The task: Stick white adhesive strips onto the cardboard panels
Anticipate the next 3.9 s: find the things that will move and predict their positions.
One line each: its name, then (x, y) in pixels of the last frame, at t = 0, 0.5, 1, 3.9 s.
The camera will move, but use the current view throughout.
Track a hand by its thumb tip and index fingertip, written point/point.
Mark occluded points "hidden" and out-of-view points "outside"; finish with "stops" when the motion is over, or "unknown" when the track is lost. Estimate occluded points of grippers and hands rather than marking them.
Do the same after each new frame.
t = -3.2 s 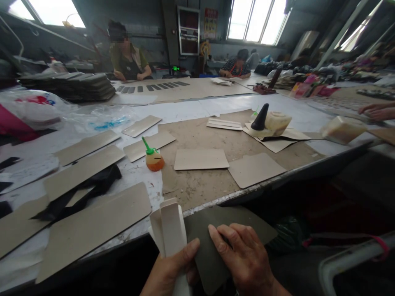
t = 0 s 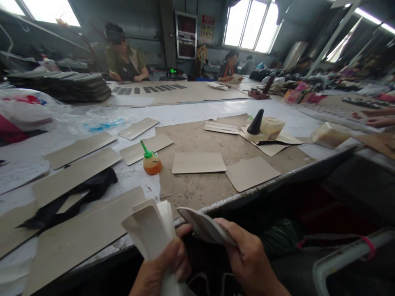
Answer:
bundle of white adhesive strips: (156, 243) (148, 243) (142, 243) (137, 223)
cardboard panel with white strips: (205, 226) (209, 214) (203, 216) (202, 144)
right hand: (224, 235)/(212, 222) (232, 193)/(222, 190) (233, 195)/(228, 191) unknown

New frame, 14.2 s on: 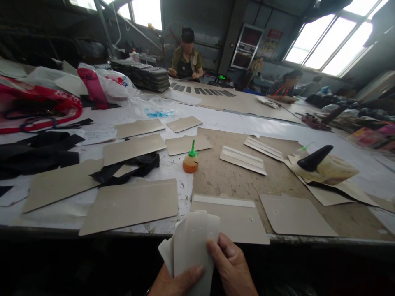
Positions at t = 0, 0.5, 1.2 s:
bundle of white adhesive strips: (193, 251) (186, 266) (182, 252)
wide white adhesive strip: hidden (217, 219) (208, 222)
left hand: (199, 266)/(195, 240) (192, 265)/(193, 267) (190, 239)/(200, 236)
right hand: (211, 240)/(209, 251) (221, 216)/(224, 224) (210, 213)/(212, 213)

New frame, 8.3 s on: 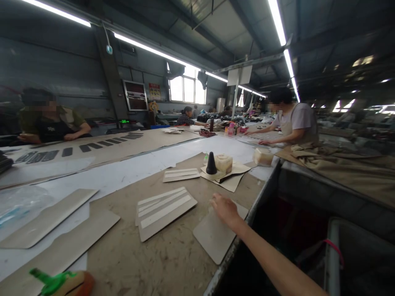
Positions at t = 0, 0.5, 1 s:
beige cardboard panel: (217, 230) (214, 226) (195, 280)
right hand: (210, 202)/(210, 198) (236, 214)/(237, 218) (225, 265)/(230, 253)

